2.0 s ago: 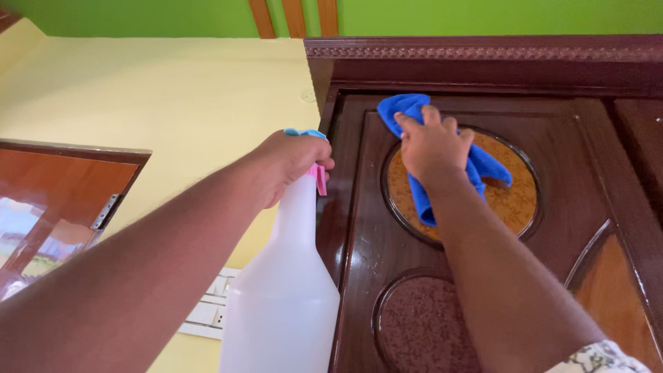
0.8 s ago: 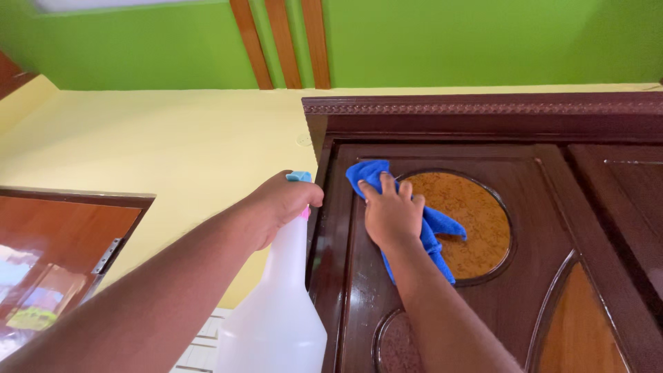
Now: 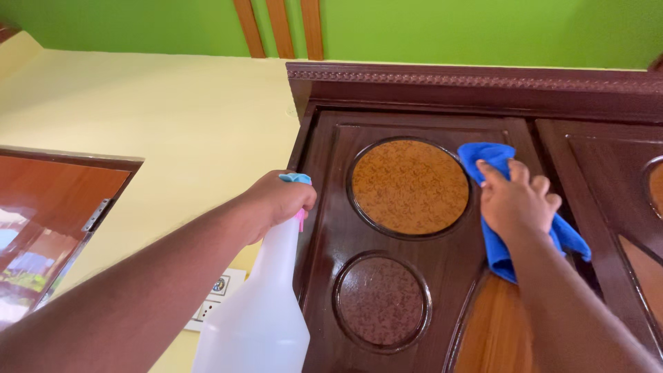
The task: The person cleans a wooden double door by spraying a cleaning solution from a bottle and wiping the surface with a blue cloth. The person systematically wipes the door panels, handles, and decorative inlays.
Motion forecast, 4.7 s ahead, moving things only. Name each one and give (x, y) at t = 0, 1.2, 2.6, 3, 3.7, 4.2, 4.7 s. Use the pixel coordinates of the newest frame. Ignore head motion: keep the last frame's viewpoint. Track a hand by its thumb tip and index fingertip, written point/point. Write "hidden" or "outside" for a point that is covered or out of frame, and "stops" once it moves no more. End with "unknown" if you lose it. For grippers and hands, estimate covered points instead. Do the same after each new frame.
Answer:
white spray bottle with blue and pink nozzle: (261, 306) (221, 320) outside outside outside outside outside
blue cloth: (515, 212) (367, 241) (560, 340) (422, 302) (342, 352) outside (332, 300)
left hand: (310, 203)/(308, 202) (271, 219)/(271, 226) (253, 292)/(261, 286) (244, 309)/(242, 314) (252, 298)/(261, 291) (239, 293)/(243, 292) (209, 342)/(212, 339)
right hand: (487, 186)/(480, 164) (332, 228)/(327, 200) (535, 300)/(543, 269) (397, 282)/(394, 252) (304, 359)/(280, 322) outside/(279, 347) (296, 283)/(286, 254)

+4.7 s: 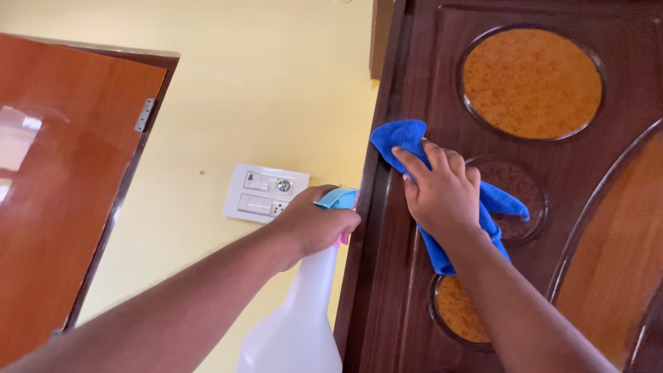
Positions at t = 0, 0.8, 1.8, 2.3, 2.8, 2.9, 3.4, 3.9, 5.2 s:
white spray bottle with blue and pink nozzle: (301, 316) outside outside outside outside outside outside outside outside
blue cloth: (448, 195) (431, 336) (396, 311) (430, 320) (463, 328) (470, 330) outside (649, 352) outside
left hand: (351, 226)/(348, 224) (322, 305)/(322, 282) outside/(323, 345) (335, 369)/(327, 335) outside/(323, 337) outside/(324, 337) outside/(353, 352) outside/(359, 353) outside
right hand: (406, 179)/(398, 151) (376, 342)/(366, 313) (387, 313)/(379, 294) unknown

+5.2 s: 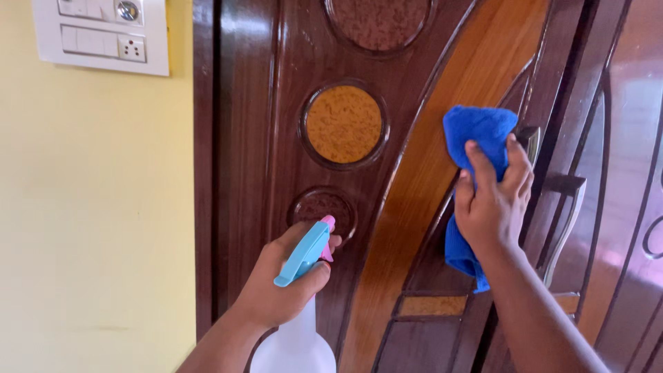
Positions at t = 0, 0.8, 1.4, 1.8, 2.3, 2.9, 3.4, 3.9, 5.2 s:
white spray bottle with blue and pink nozzle: (296, 334) outside outside outside outside outside outside outside outside
blue cloth: (480, 189) (422, 320) (452, 364) (448, 333) outside outside outside outside outside
left hand: (325, 267)/(333, 228) (367, 345)/(359, 302) outside/(370, 363) outside/(368, 369) outside outside outside outside outside
right hand: (461, 177)/(462, 151) (394, 333)/(382, 324) outside (422, 343)/(408, 335) outside outside outside outside outside

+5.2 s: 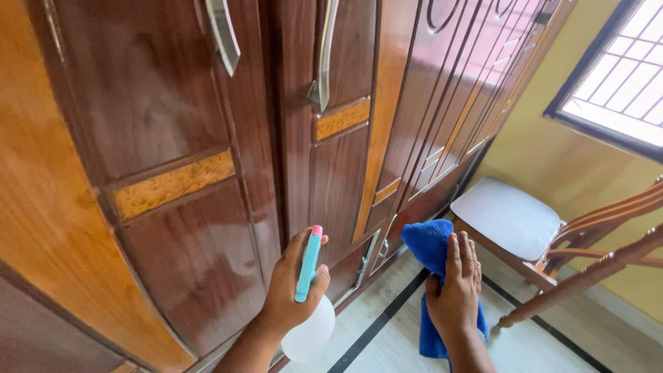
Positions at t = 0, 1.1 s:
white spray bottle with blue and pink nozzle: (308, 314) (435, 253)
blue cloth: (443, 282) (570, 272)
left hand: (324, 269)/(316, 227) (446, 212)/(434, 172)
right hand: (439, 275)/(456, 235) (563, 259)/(603, 223)

